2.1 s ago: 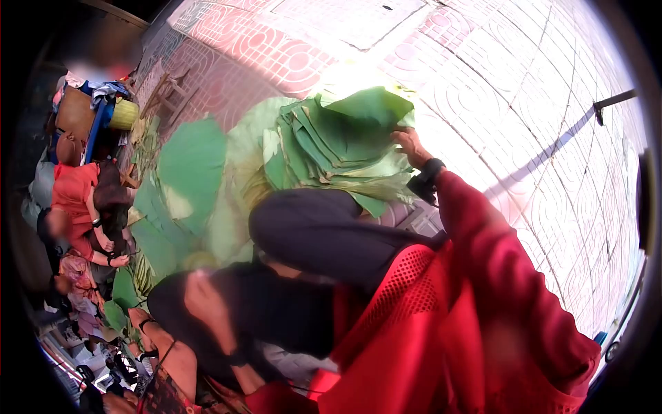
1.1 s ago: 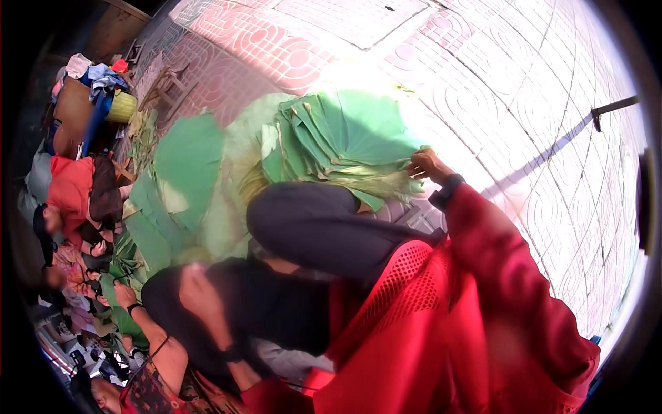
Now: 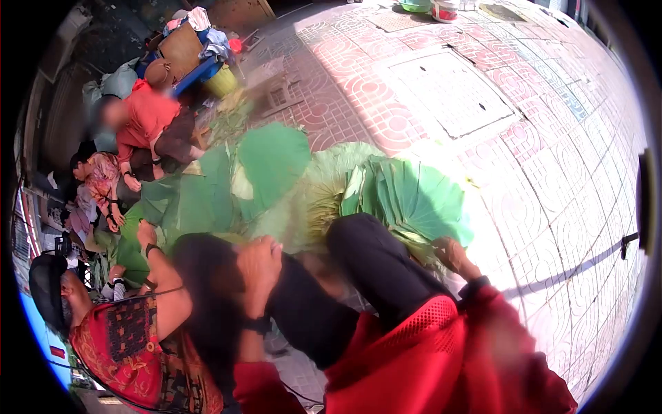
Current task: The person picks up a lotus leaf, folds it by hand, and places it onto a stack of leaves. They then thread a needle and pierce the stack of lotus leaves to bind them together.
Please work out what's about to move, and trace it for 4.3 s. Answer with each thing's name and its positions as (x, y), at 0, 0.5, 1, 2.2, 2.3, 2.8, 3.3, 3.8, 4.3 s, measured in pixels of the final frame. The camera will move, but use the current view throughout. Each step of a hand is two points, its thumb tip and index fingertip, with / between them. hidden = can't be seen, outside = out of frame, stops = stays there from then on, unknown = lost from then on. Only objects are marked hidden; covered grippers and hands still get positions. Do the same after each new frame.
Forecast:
left hand: (278, 246)/(270, 246) (276, 252)/(270, 252) (273, 255)/(265, 254) (269, 256)/(266, 257) (269, 256)/(266, 259) (268, 256)/(263, 259) (264, 252)/(261, 255) (263, 243)/(260, 246) (261, 244)/(258, 242)
right hand: (435, 249)/(434, 244) (385, 267)/(381, 258) (337, 219)/(336, 203) (344, 221)/(352, 211) (346, 218)/(354, 209) (341, 222)/(348, 215) (337, 224)/(348, 215) (334, 217)/(348, 209) (334, 216)/(346, 207)

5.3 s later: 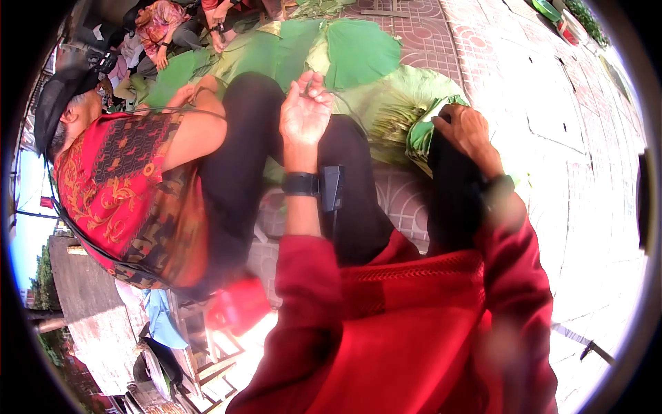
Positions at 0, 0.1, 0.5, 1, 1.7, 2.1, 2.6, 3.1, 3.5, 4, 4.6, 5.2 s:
large needle with dark thread: (308, 87) hidden hidden hidden hidden (280, 99) hidden hidden hidden hidden hidden (353, 86)
left hand: (290, 81)/(307, 73) (296, 79)/(312, 73) (307, 78)/(322, 71) (310, 76)/(324, 69) (284, 85)/(301, 75) (282, 94)/(302, 88) (339, 83)/(346, 91) (348, 88)/(351, 94) (352, 92)/(352, 100) (351, 94)/(351, 103) (353, 91)/(359, 105) (365, 89)/(368, 100)
right hand: (434, 118)/(443, 117) (437, 118)/(446, 119) (466, 58)/(444, 53) (507, 91)/(494, 74) (502, 89)/(487, 72) (500, 87)/(483, 70) (487, 80)/(476, 68) (486, 88)/(482, 82) (466, 101)/(468, 105) (441, 118)/(450, 119) (437, 117)/(448, 123) (510, 178)/(505, 179)

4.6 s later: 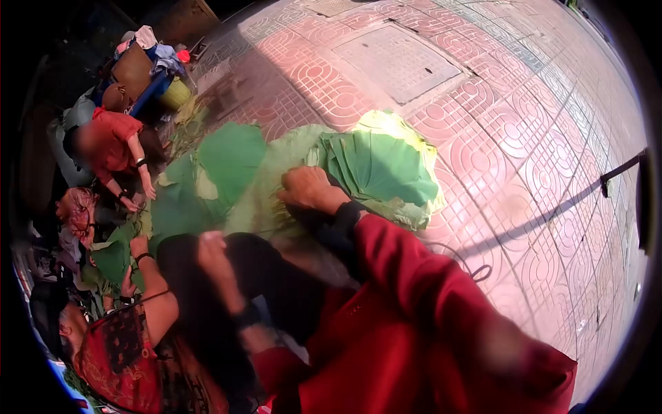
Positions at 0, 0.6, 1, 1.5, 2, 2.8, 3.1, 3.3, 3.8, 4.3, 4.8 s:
folded green lotus leaves: (391, 164) (391, 164) (391, 164) (393, 162) (393, 163) (404, 132) (418, 80) (395, 69) (353, 159) (223, 80) (227, 178)
left hand: (207, 233)/(221, 236) (216, 223)/(227, 225) (215, 220)/(225, 222) (220, 214)/(230, 219) (223, 211)/(232, 224) (217, 220)/(227, 225) (217, 221)/(228, 224) (219, 220)/(231, 223) (211, 234)/(224, 238) (207, 248)/(219, 250) (214, 225)/(225, 230)
right hand: (279, 195)/(294, 189) (398, 166)/(398, 169) (419, 174)/(425, 167) (400, 180)/(403, 180) (426, 168)/(425, 173) (417, 156)/(414, 160) (462, 75)/(462, 69) (436, 55)/(437, 48) (376, 154)/(374, 151) (252, 89)/(243, 81) (264, 154)/(260, 156)

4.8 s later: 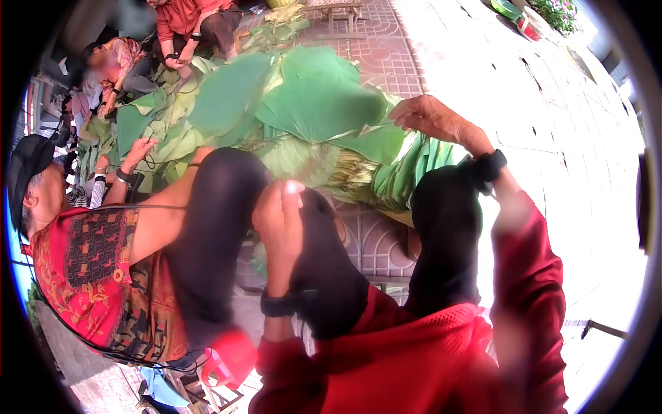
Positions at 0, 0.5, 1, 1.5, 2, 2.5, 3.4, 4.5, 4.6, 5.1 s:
folded green lotus leaves: (333, 116) (395, 81) (358, 96) (329, 104) (324, 104) (347, 75) (340, 100) (335, 95) (329, 106) (331, 113)
large needle with dark thread: hidden (405, 131) (389, 139) (358, 151) (330, 162) (329, 166) (330, 160) (329, 168) stops
left hand: (290, 182)/(298, 191) (402, 122)/(406, 137) (394, 139)/(384, 155) (323, 151)/(323, 167) (329, 161)/(329, 163) (328, 168)/(326, 171) (328, 164)/(322, 172) (328, 172)/(327, 170) stops
right hand: (403, 121)/(392, 118) (427, 153)/(409, 139) (429, 113)/(425, 108) (359, 129)/(356, 112) (356, 124)/(351, 126) (357, 60)/(353, 61) (359, 84)/(357, 84) (332, 108)/(323, 108) (336, 118)/(329, 120) (341, 145)/(332, 142)

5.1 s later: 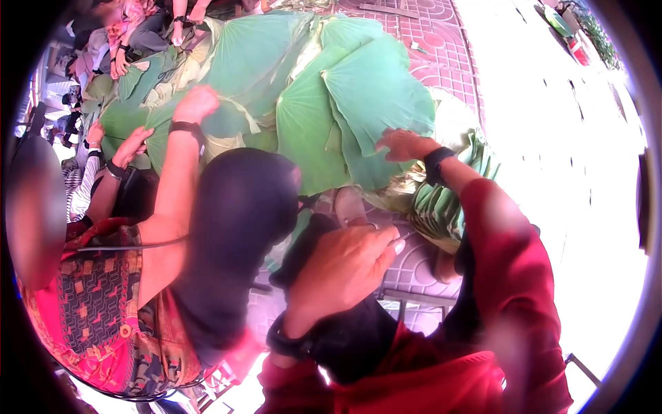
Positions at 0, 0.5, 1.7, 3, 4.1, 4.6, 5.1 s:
folded green lotus leaves: (376, 103) (378, 101) (378, 101) (378, 101) (378, 101) (389, 102) (430, 88)
large needle with dark thread: (397, 239) (397, 239) (366, 187) (629, 154) (533, 142) (539, 127) (531, 115)
left hand: (395, 251)/(389, 242) (394, 250)/(389, 242) (370, 188)/(381, 182) (493, 236)/(450, 203) (409, 171)/(410, 164) (377, 146)/(363, 143) (429, 108)/(425, 106)
right hand: (391, 156)/(379, 149) (412, 155)/(394, 146) (410, 200)/(374, 181) (629, 169)/(619, 165) (537, 146)/(528, 151) (547, 142)/(538, 149) (538, 128)/(528, 136)

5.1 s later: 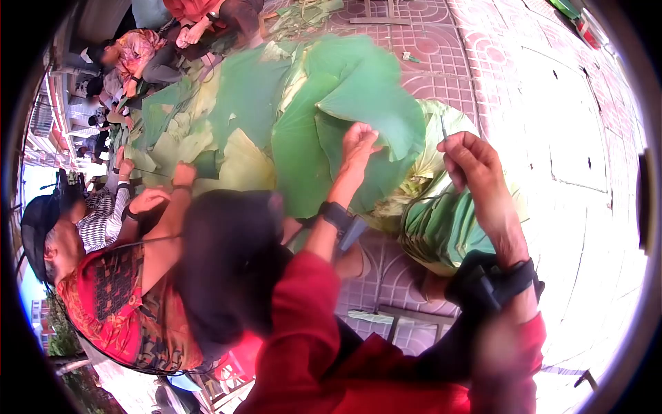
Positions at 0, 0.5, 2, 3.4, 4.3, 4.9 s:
large needle with dark thread: (444, 129) (432, 115) (422, 113) (427, 109) stops
left hand: (376, 132)/(374, 131) (344, 174)/(331, 173) (356, 150)/(352, 146) (344, 156)/(339, 151) (337, 167)/(334, 168) (352, 162)/(338, 162)
right hand: (453, 142)/(444, 153) (440, 125)/(432, 136) (429, 120)/(425, 133) (438, 123)/(428, 128) (437, 119)/(429, 127) (438, 118)/(431, 129)

